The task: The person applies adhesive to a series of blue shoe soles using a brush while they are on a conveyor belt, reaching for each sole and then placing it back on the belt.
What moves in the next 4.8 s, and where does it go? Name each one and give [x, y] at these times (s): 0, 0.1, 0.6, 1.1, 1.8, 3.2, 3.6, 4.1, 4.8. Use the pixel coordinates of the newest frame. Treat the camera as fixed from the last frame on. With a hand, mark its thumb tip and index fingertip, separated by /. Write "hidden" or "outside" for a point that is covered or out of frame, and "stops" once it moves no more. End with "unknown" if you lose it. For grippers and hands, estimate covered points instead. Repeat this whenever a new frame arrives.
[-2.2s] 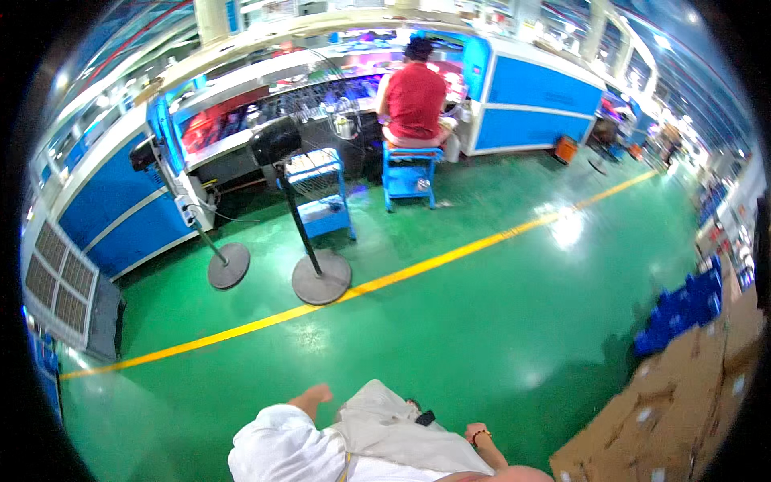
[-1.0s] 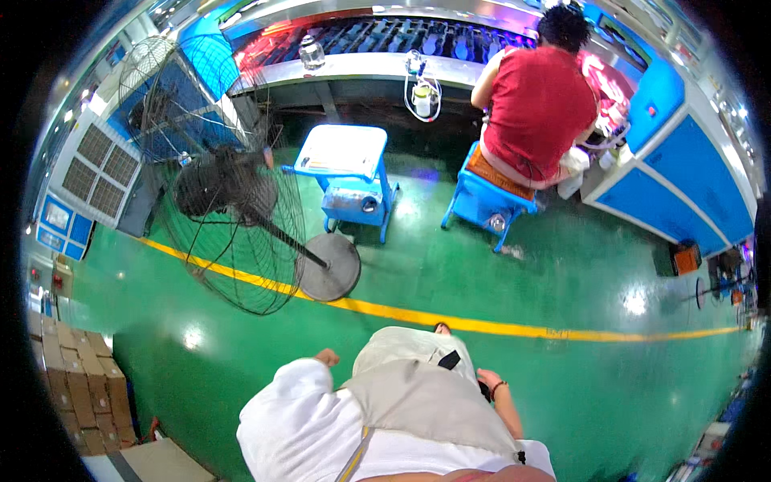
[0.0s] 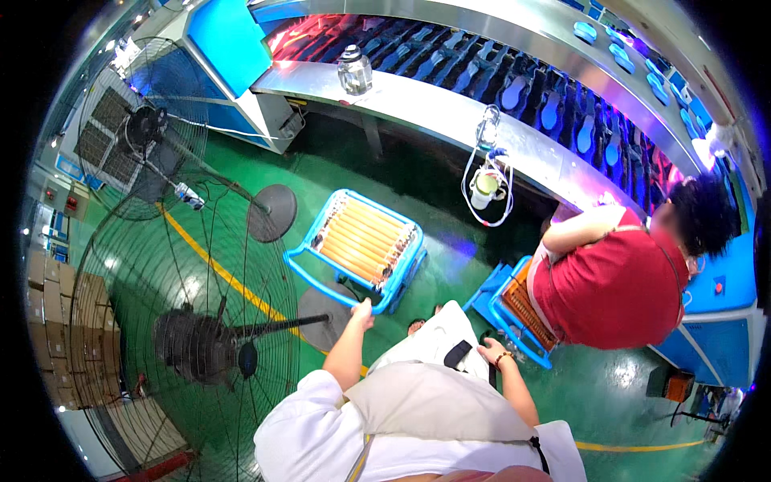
blue chair with orange slatted seat: [359, 245] [360, 243] [370, 219] [444, 68] [444, 68] [444, 68] [444, 68] hidden hidden
left hand: [368, 297]/[367, 305] [364, 306]/[363, 314] [365, 314]/[364, 321] [403, 163]/[402, 180] [375, 125]/[379, 131] [413, 70]/[414, 75] [438, 78]/[444, 81] [406, 120]/[412, 113] [402, 126]/[404, 115]
right hand: [476, 348]/[486, 339] [473, 324]/[479, 317] [502, 251]/[504, 247] [511, 276]/[513, 278] [422, 246]/[421, 254] [403, 197]/[404, 203] [399, 235]/[401, 241] [441, 241]/[443, 242] [459, 183]/[461, 188]

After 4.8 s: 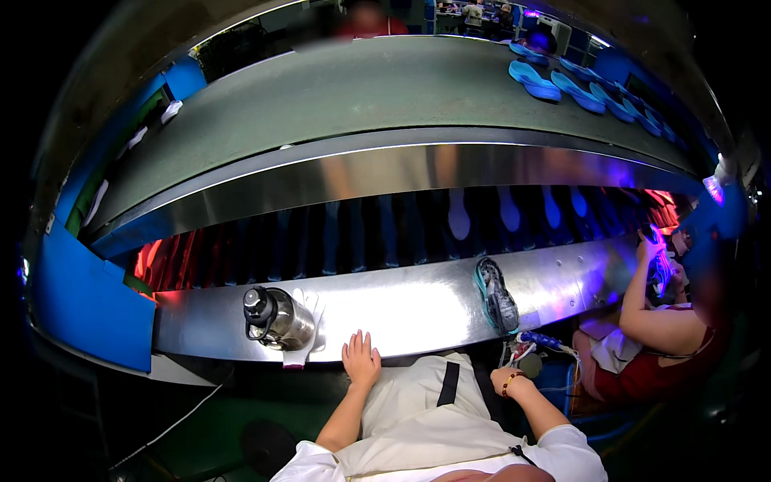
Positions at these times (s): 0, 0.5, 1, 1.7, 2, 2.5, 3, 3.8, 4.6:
blue shoe sole: [534, 81] [534, 81] [524, 79] [506, 128] [427, 301] [387, 341] [388, 341] [409, 314] [429, 322]
black glue brush with hose: [496, 301] [496, 301] [496, 301] [496, 301] [496, 301] [496, 301] [502, 301] [499, 295] [458, 282]
left hand: [375, 352]/[367, 336] [368, 354]/[363, 337] [370, 354]/[366, 337] [371, 355]/[366, 340] [383, 338]/[388, 331] [384, 350]/[403, 343] [383, 349]/[402, 345] [365, 299]/[422, 295] [386, 309]/[440, 303]
right hand: [498, 384]/[499, 383] [471, 395]/[470, 386] [538, 96]/[543, 85] [511, 173]/[519, 151] [440, 365]/[447, 351] [503, 332]/[482, 341] [518, 308]/[512, 299] [501, 297]/[494, 282] [447, 284]/[447, 277]

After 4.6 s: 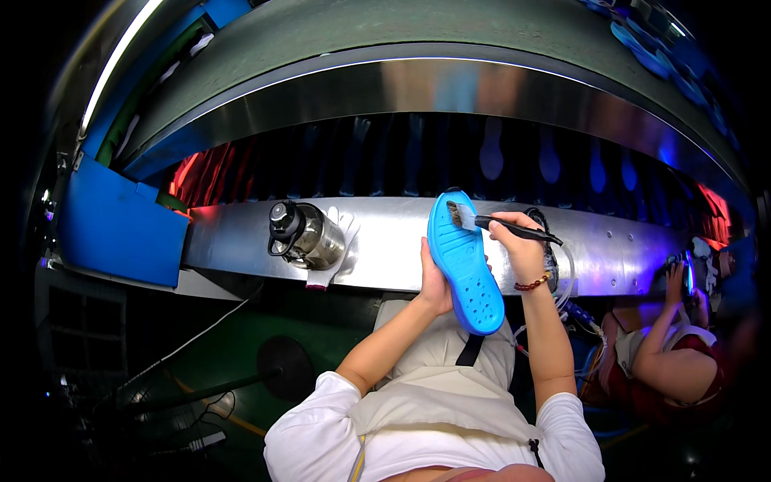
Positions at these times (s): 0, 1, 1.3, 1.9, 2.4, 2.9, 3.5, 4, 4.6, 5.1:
blue shoe sole: [465, 261] [457, 259] [458, 251] [432, 222] [422, 212] [424, 210] [436, 197] [478, 202] [493, 211] [523, 222]
black glue brush with hose: [504, 225] [505, 242] [509, 241] [502, 276] [514, 270] [512, 290] [497, 264] [520, 281] [530, 282] [549, 283]
left hand: [421, 239]/[480, 243] [410, 228]/[478, 234] [408, 221]/[479, 228] [374, 213]/[450, 198] [360, 204]/[438, 186] [359, 200]/[442, 189] [331, 218]/[383, 158] unknown
right hand: [491, 224]/[492, 216] [495, 244]/[490, 234] [502, 244]/[497, 231] [493, 285]/[488, 271] [507, 285]/[502, 271] [510, 299]/[505, 287] [512, 265]/[503, 257] [538, 283]/[531, 274] [547, 286]/[539, 276] [564, 287]/[557, 278]

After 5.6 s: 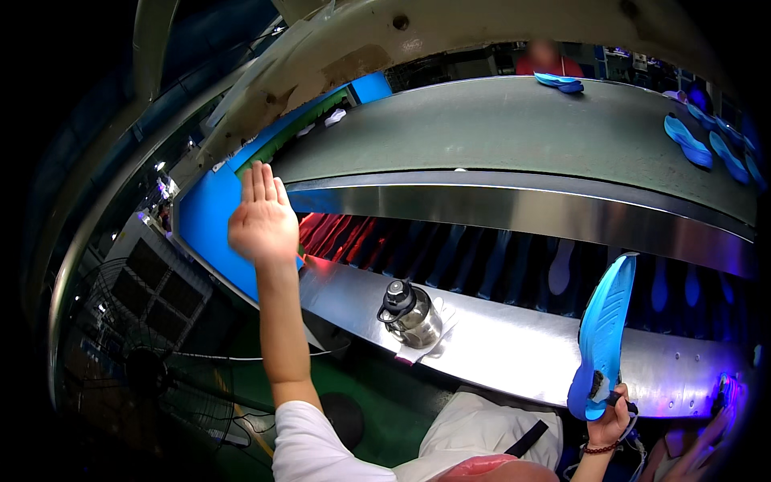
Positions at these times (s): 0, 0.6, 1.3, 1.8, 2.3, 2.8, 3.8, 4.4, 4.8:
blue shoe sole: [604, 337] [611, 340] [602, 339] [604, 342] [525, 339] [521, 318] [528, 299] [579, 300] [578, 295]
black glue brush with hose: [611, 396] [615, 399] [611, 401] [610, 405] [559, 388] [560, 378] [574, 379] [603, 362] [599, 359]
left hand: [244, 202]/[249, 168] outside [243, 448]/[178, 390] [285, 362]/[265, 308] [487, 324]/[538, 318] [486, 309]/[542, 308] [482, 286]/[548, 293] [569, 389]/[563, 297] [571, 380]/[562, 292]
right hand: [623, 398]/[618, 391] [626, 401]/[623, 393] [621, 404]/[616, 396] [620, 408]/[616, 397] [559, 388]/[555, 383] [551, 379]/[549, 369] [571, 385]/[570, 373] [617, 366]/[610, 355] [612, 363]/[605, 352]

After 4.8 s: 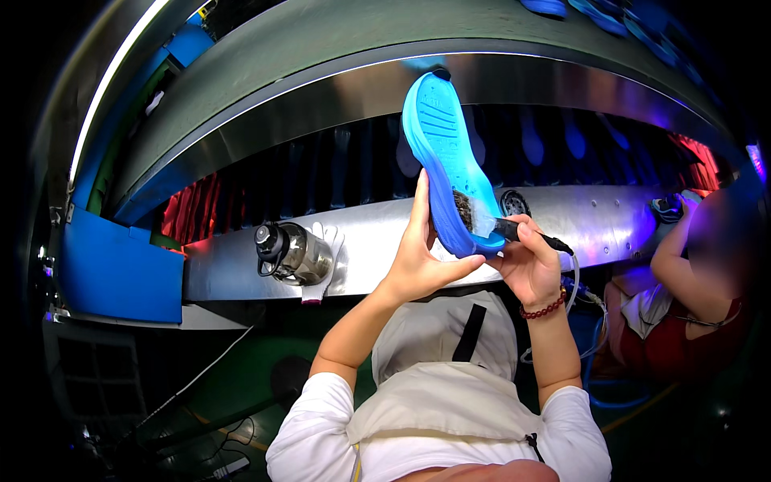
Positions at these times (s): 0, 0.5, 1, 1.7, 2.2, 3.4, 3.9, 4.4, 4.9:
blue shoe sole: [451, 165] [448, 166] [446, 163] [439, 164] [434, 163] [444, 176] [451, 217] [456, 247] [455, 245]
black glue brush with hose: [506, 228] [502, 228] [495, 228] [493, 228] [487, 229] [495, 243] [492, 269] [482, 280] [481, 279]
left hand: [481, 261]/[429, 168] [474, 251]/[429, 168] [464, 241]/[426, 171] [448, 321]/[377, 234] [486, 337]/[420, 259] [428, 249]/[396, 129] [443, 219]/[442, 158] [457, 244]/[450, 208] [456, 253]/[453, 217]
right hand: [524, 228]/[509, 218] [519, 228]/[507, 221] [513, 229]/[499, 220] [512, 227]/[496, 219] [504, 229]/[492, 222] [500, 241]/[493, 236] [489, 268]/[486, 263] [481, 276]/[479, 276] [482, 275]/[480, 275]

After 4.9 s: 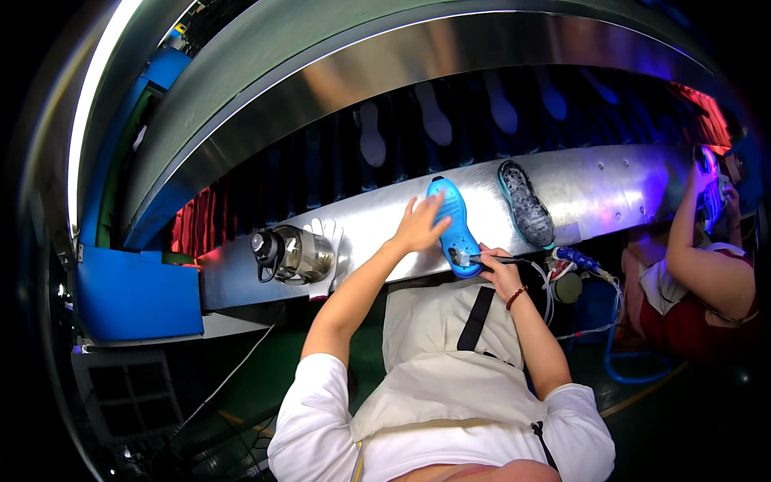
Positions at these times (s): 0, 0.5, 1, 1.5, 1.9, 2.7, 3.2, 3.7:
left hand: [454, 235]/[448, 197] [445, 213]/[424, 195] [431, 209]/[427, 197] [441, 186]/[431, 183] [434, 186]/[425, 187] [418, 176]/[432, 182] [448, 203]/[416, 180] [451, 222]/[422, 197]

